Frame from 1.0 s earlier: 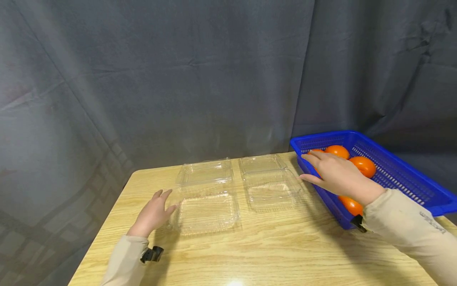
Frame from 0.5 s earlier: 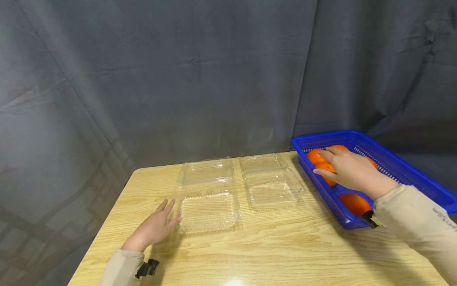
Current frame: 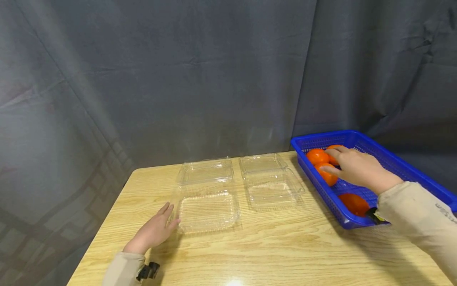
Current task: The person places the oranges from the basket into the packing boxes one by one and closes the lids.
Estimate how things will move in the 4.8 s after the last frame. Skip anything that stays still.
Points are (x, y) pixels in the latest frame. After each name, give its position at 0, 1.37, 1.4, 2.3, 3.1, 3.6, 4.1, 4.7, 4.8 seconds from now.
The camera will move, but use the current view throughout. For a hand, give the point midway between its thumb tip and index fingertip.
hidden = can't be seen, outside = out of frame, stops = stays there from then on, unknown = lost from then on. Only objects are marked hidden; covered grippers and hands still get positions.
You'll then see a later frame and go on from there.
right hand: (328, 162) (331, 164) (330, 164) (328, 176) unknown

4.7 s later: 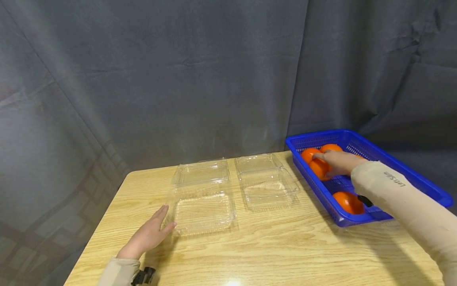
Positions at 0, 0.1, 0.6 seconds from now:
orange: (320, 168) (321, 167) (325, 158)
right hand: (324, 169) (325, 168) (328, 159)

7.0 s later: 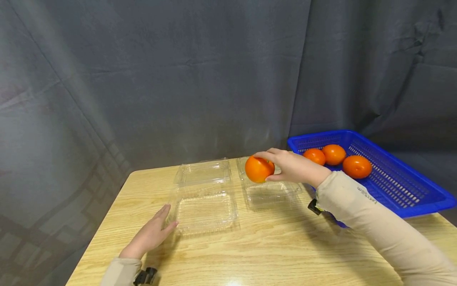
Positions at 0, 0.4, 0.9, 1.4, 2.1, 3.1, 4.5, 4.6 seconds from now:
orange: (259, 168) (256, 171) (250, 177) (244, 181) (238, 188) (231, 195) (222, 203) (221, 203)
right hand: (263, 169) (260, 174) (254, 179) (247, 184) (242, 191) (234, 199) (223, 206) (223, 207)

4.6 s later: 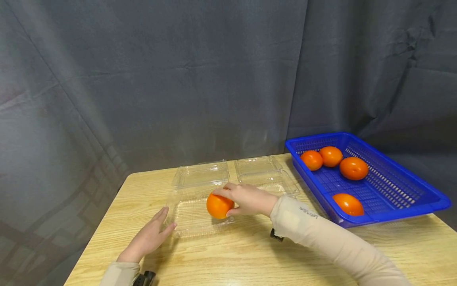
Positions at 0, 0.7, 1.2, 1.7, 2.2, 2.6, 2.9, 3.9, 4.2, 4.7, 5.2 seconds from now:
orange: (220, 204) (218, 209) (218, 209) (218, 210) (219, 210) (219, 210) (218, 210) (215, 212) stops

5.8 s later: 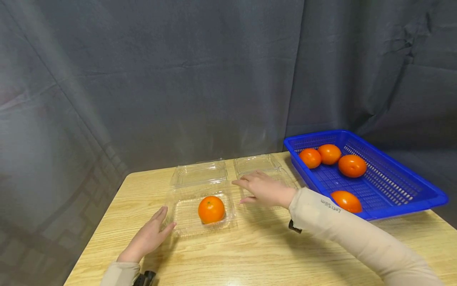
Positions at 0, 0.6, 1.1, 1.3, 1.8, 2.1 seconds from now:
right hand: (238, 194) (248, 186) (261, 176) (265, 172) (277, 163) (283, 160)

